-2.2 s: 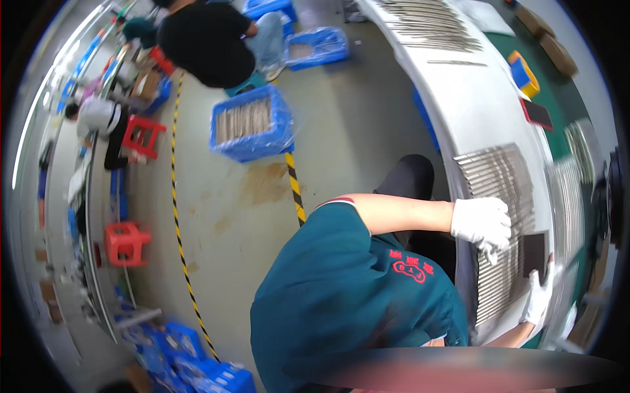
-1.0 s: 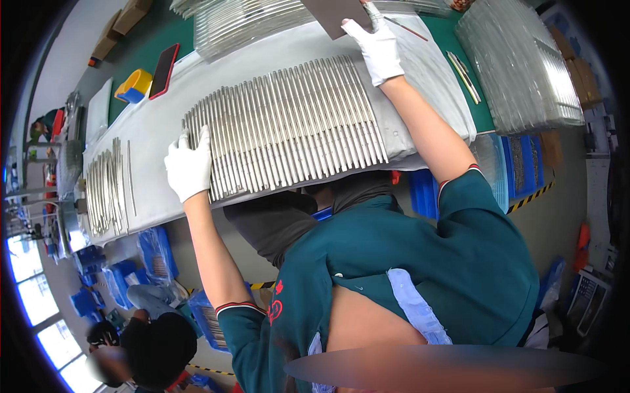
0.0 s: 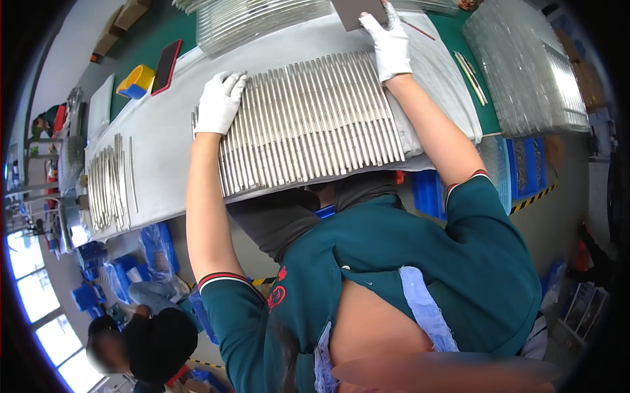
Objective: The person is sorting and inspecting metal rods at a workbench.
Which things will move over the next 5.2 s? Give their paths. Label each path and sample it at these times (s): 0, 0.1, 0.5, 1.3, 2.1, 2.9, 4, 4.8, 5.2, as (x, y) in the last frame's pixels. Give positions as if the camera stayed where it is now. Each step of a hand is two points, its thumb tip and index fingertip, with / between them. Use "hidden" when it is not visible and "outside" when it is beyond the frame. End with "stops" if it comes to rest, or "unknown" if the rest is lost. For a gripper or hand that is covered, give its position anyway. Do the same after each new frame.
dark gray sanding sponge: (358, 12) (362, 13) (357, 11) (354, 7) (312, 69) (287, 98) (269, 109) (299, 103) (249, 115)
left hand: (242, 81)/(240, 74) (246, 78)/(244, 73) (258, 75)/(255, 68) (221, 92)/(218, 87) (277, 188)/(278, 158) (305, 187)/(287, 167) (304, 188)/(286, 172) (306, 187)/(288, 167) (303, 188)/(288, 163)
right hand: (360, 18)/(376, 0) (365, 17)/outside (362, 17)/outside (362, 16)/outside (330, 79)/(321, 36) (309, 106)/(277, 82) (300, 114)/(266, 96) (328, 111)/(296, 89) (284, 115)/(249, 100)

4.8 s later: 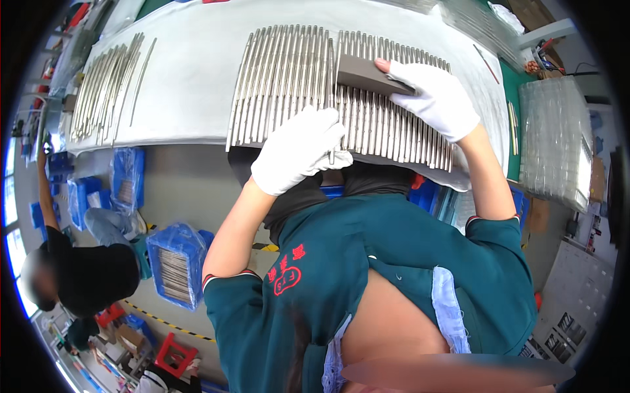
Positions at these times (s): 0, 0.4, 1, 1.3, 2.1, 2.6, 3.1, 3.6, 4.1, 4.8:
dark gray sanding sponge: (372, 76) (319, 62) (377, 76) (469, 32) (468, 36) (460, 32) (460, 30) (380, 60) (343, 63) (464, 23)
left hand: (348, 161)/(339, 133) (341, 160)/(339, 129) (340, 161)/(338, 131) (328, 161)/(327, 128) (296, 140)/(269, 99) (266, 100)/(243, 83) (320, 152)/(333, 118) (330, 156)/(338, 129) (338, 156)/(341, 129) (348, 164)/(340, 118)
right hand: (395, 97)/(377, 62) (353, 80)/(329, 48) (400, 90)/(382, 54) (466, 39)/(483, 25) (462, 44)/(487, 34) (456, 44)/(481, 32) (458, 41)/(482, 30) (396, 82)/(385, 42) (376, 82)/(353, 49) (460, 35)/(484, 26)

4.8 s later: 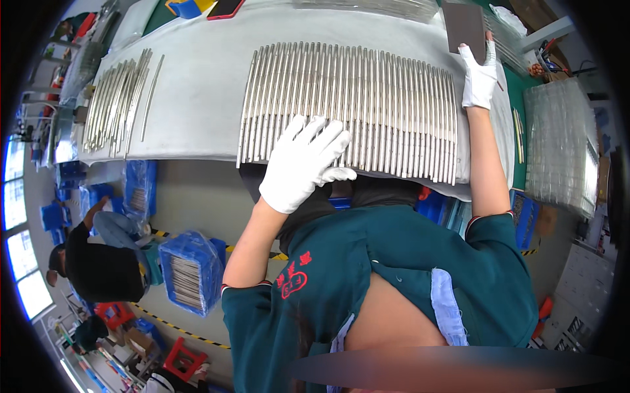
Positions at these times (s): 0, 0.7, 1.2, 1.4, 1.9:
left hand: (351, 179)/(343, 134) (300, 173)/(272, 119) (318, 176)/(282, 117) (305, 172)/(266, 117) (315, 179)/(277, 121)

